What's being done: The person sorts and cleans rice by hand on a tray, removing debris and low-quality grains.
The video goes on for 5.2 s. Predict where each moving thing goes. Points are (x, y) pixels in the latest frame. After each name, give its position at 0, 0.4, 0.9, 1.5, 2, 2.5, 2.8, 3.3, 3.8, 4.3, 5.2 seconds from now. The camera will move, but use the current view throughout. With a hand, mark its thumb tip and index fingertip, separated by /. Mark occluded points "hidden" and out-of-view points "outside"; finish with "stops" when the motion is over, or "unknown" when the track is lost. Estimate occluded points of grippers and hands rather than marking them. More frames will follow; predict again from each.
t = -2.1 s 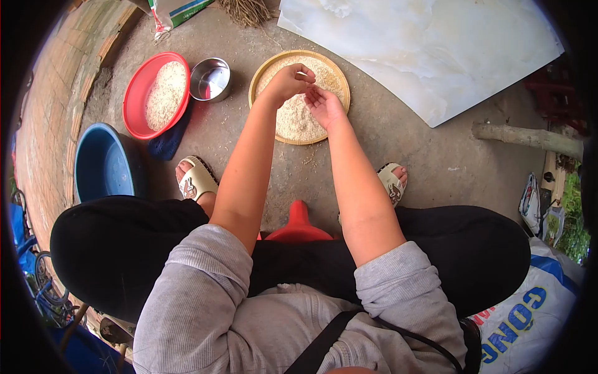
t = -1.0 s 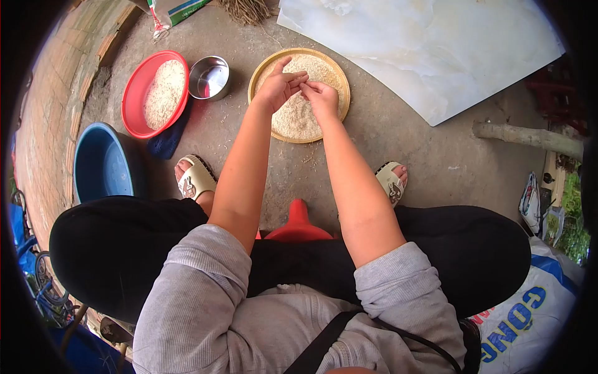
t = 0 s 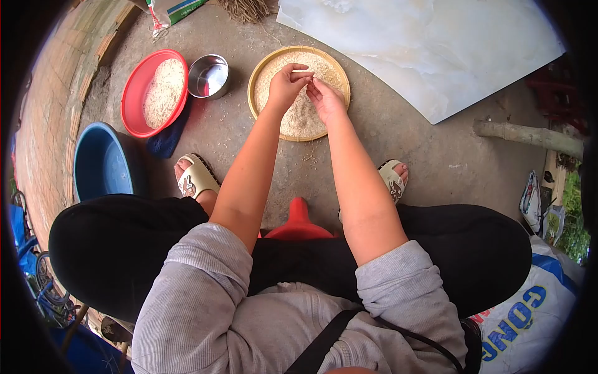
left hand: (310, 78)/(307, 67) (311, 76)/(311, 64) (286, 78)/(284, 67) (308, 87)/(306, 81) (301, 86)/(297, 82) (300, 85)/(297, 85) (275, 74)/(277, 72) (293, 99)/(293, 94) (280, 78)/(279, 79) (284, 75)/(286, 72) (217, 60)/(214, 70)
right hand: (317, 79)/(313, 79) (315, 77)/(311, 76) (318, 80)/(311, 75) (323, 77)/(309, 69) (313, 80)/(304, 71) (312, 83)/(304, 71) (322, 77)/(319, 69) (341, 79)/(336, 82) (333, 80)/(329, 83) (325, 77)/(323, 82) (245, 58)/(251, 61)

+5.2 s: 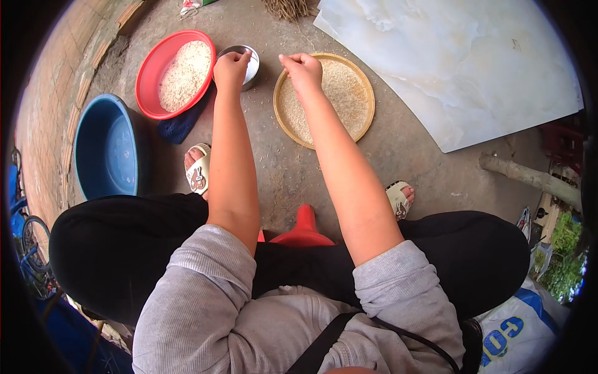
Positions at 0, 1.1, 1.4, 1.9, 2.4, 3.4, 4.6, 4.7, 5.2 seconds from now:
left hand: (250, 53)/(244, 62) (325, 103)/(323, 99) (327, 106)/(327, 102) (325, 97)/(325, 94) (334, 99)/(331, 97) (326, 88)/(322, 88) (328, 84)/(322, 82) (326, 82)/(322, 81) (341, 117)/(340, 112)
right hand: (282, 57)/(286, 62) (353, 103)/(354, 102) (342, 110)/(345, 109) (349, 106)/(352, 109) (352, 107)/(354, 107) (353, 104)/(352, 105) (363, 107)/(364, 109) stops

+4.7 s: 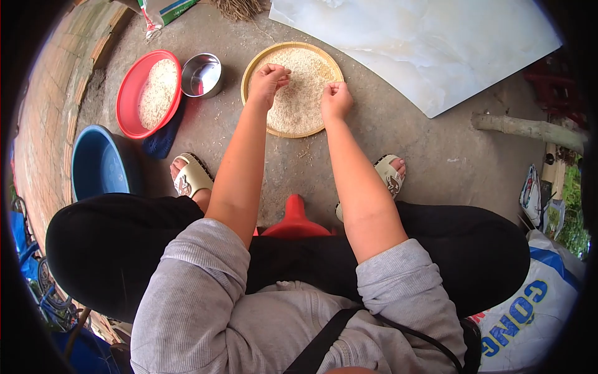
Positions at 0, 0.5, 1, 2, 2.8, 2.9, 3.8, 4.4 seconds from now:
left hand: (287, 69)/(282, 69) (309, 100)/(308, 95) (297, 82)/(294, 84) (301, 86)/(296, 87) (290, 79)/(292, 76) (288, 77)/(289, 75) (264, 72)/(260, 68) (283, 76)/(285, 76)
right hand: (328, 85)/(330, 87) (332, 86)/(333, 86) (332, 87)/(332, 85) (318, 104)/(318, 101) (325, 86)/(324, 86) (322, 88)/(321, 87) (290, 82)/(288, 79) (284, 72)/(285, 75)

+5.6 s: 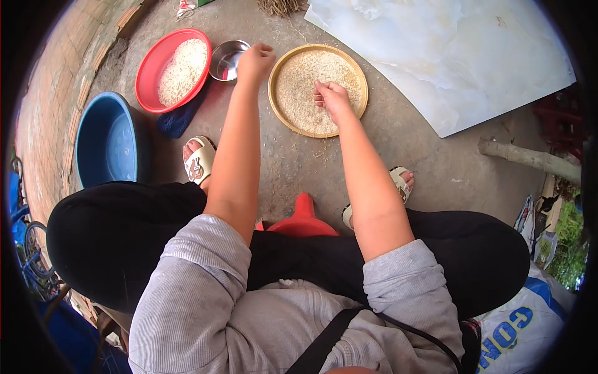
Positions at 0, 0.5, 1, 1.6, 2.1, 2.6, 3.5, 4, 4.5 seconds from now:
left hand: (271, 57)/(266, 51) (303, 72)/(310, 75) (233, 43)/(234, 39) (322, 91)/(323, 86) (315, 83)/(312, 82) (312, 64)/(314, 66) (332, 82)/(334, 82) (323, 74)/(326, 80) (331, 81)/(332, 84)
right hand: (318, 82)/(317, 93) (306, 79)/(307, 77) (338, 90)/(339, 90) (330, 95)/(330, 94) (327, 102)/(328, 102) (349, 90)/(350, 89) (357, 88)/(358, 89) (356, 85)/(357, 88) (349, 85)/(350, 83)

